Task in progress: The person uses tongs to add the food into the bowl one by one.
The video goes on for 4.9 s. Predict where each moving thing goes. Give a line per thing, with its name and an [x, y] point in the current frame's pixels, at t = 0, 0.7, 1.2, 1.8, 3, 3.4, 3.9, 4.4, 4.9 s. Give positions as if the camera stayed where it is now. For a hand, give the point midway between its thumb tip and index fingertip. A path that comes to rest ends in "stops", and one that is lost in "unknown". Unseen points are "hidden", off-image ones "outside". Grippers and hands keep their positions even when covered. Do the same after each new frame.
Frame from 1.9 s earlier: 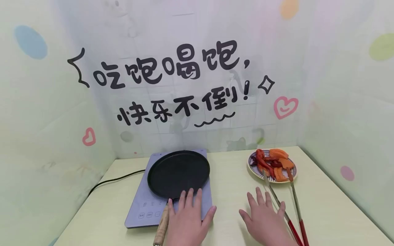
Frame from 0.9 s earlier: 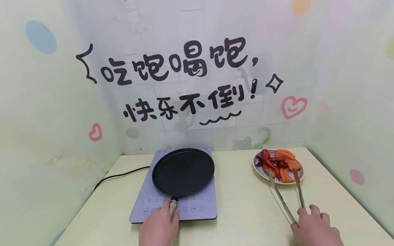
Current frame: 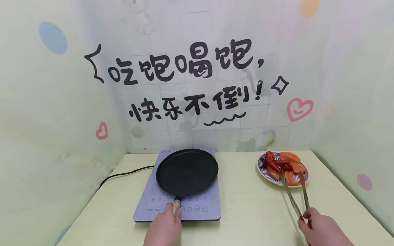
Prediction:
metal tongs with red handles: [300, 206] [296, 187] [291, 187] [289, 186] [289, 184] [282, 181] [259, 181] [241, 186] [232, 190]
bent red whole chicken wing: [272, 162] [272, 162] [272, 162] [271, 161] [269, 158] [259, 151] [229, 152] [211, 158] [204, 166]
right hand: [294, 221] [299, 201] [291, 198] [289, 198] [290, 197] [281, 192] [251, 187] [233, 189] [225, 195]

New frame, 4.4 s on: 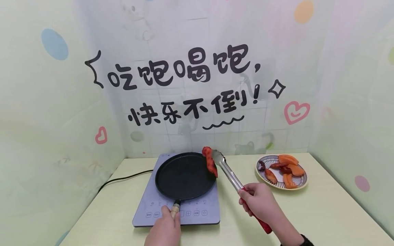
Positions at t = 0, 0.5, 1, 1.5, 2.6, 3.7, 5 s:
metal tongs with red handles: [240, 189] [230, 193] [229, 194] [226, 193] [234, 190] [293, 175] [288, 174]
bent red whole chicken wing: [210, 161] [203, 169] [203, 170] [201, 169] [204, 169] stops
right hand: [232, 192] [224, 198] [223, 199] [219, 198] [228, 197] [293, 183] [290, 185]

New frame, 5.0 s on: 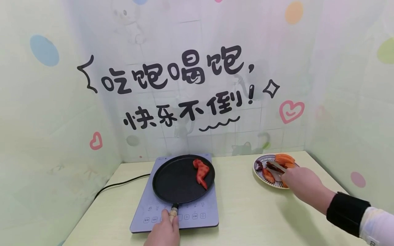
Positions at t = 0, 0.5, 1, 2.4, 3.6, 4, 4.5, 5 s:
metal tongs with red handles: [285, 174] [284, 171] [283, 167] [228, 199] [229, 208] [233, 203] [262, 189] [298, 188]
red oval chicken wingette: [273, 166] [271, 162] [265, 155] [191, 177] [191, 192] stops
right hand: [288, 184] [288, 184] [288, 179] [223, 207] [224, 218] [229, 213] [256, 195] [294, 199]

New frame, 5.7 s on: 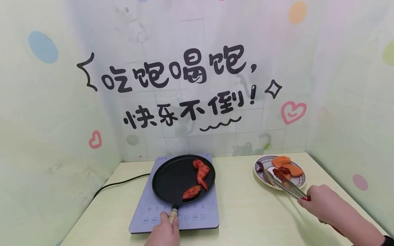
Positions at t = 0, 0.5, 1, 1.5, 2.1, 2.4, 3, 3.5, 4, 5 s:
metal tongs with red handles: [297, 193] [296, 195] [297, 196] [298, 197] [298, 196] [288, 187] [255, 180] [227, 185] [209, 197] [204, 203]
red oval chicken wingette: [271, 178] [272, 179] [274, 178] [276, 176] [275, 173] [265, 163] [227, 155] [197, 162] [178, 178] [170, 191]
right hand: [298, 205] [296, 205] [295, 207] [296, 207] [295, 205] [285, 197] [250, 189] [223, 195] [209, 207] [202, 214]

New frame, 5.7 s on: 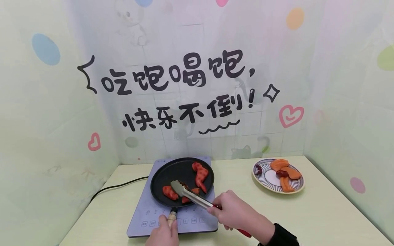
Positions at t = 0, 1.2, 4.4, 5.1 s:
metal tongs with red handles: [206, 204] [250, 170] [326, 180] [304, 162]
wide orange salmon slice: [292, 174] [292, 174] [293, 164] [269, 137]
right hand: [205, 215] [245, 179] [321, 190] [298, 172]

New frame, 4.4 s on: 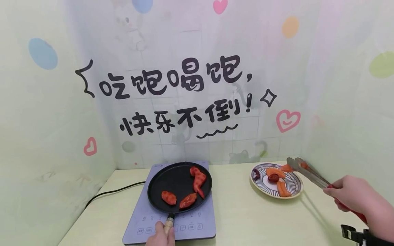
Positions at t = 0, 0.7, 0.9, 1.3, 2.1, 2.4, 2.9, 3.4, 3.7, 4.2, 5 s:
metal tongs with red handles: [323, 184] [301, 165] [300, 164] [291, 158] [257, 165] [236, 181] [221, 195] [221, 198] [215, 192] [200, 193] [200, 196]
wide orange salmon slice: [291, 167] [266, 141] [266, 140] [259, 132] [225, 140] [204, 161] [192, 178] [193, 183] [188, 181] [180, 184] [179, 189]
right hand: [319, 194] [295, 176] [294, 174] [286, 169] [254, 178] [236, 191] [224, 203] [225, 206] [218, 202] [204, 202] [204, 206]

